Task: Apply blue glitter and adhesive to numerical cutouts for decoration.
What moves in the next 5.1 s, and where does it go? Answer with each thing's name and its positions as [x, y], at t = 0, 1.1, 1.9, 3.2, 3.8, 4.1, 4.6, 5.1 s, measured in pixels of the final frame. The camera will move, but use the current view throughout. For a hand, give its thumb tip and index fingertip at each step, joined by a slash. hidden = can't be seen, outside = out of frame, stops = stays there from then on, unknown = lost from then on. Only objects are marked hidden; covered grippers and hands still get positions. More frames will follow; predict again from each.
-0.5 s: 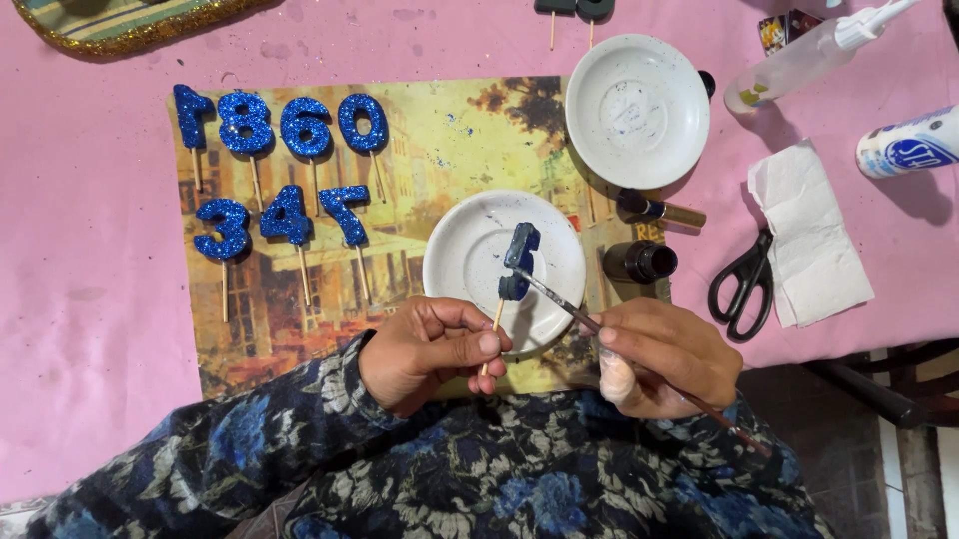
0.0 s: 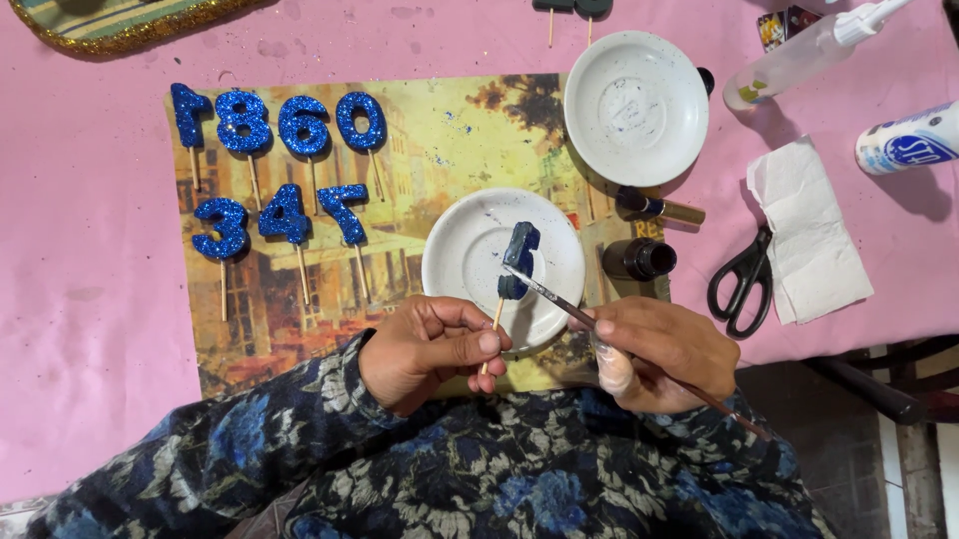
thin brown paintbrush: [632, 347] [645, 348] [664, 361] [698, 341] [730, 291] [778, 136] [756, 115] [751, 277]
left hand: [498, 345]/[499, 347] [499, 338]/[498, 342] [498, 336]/[496, 330] [500, 341]/[499, 334] [497, 332]/[498, 321] stops
right hand: [612, 365]/[604, 331] [611, 357]/[607, 327] [613, 351]/[596, 334] [644, 378]/[626, 306] [702, 326]/[691, 281] [744, 130]/[743, 116] [742, 109]/[730, 102] [770, 248]/[741, 266]

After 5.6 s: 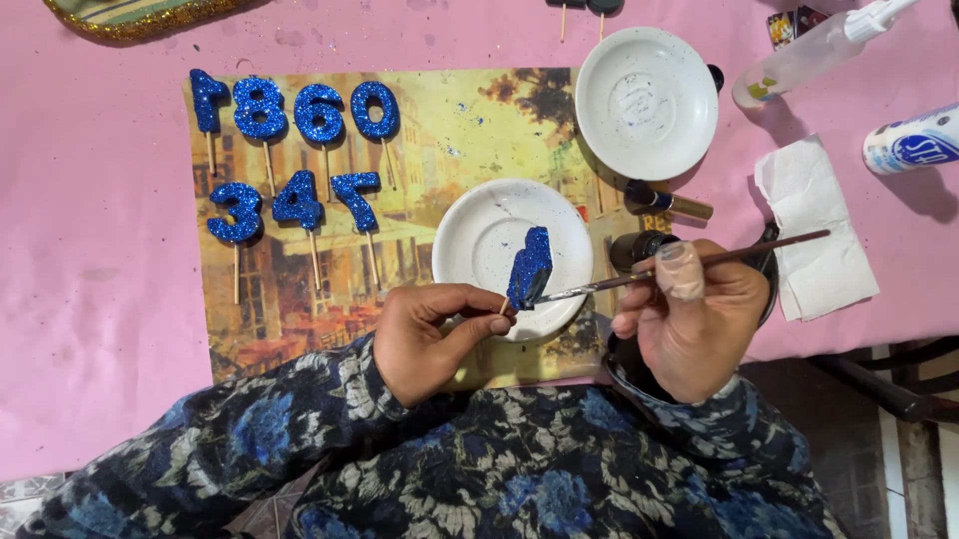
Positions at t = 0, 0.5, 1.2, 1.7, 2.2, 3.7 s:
blue glitter number cutout on a stick: [529, 271] [530, 276] [531, 272] [530, 274] [523, 257] [516, 248]
thin brown paintbrush: [682, 266] [681, 267] [695, 278] [704, 287] [693, 323] [661, 367]
right hand: [665, 254]/[650, 271] [664, 252]/[643, 278] [670, 276]/[638, 283] [679, 287]/[647, 285] [635, 333]/[624, 297] [609, 356]/[602, 323]

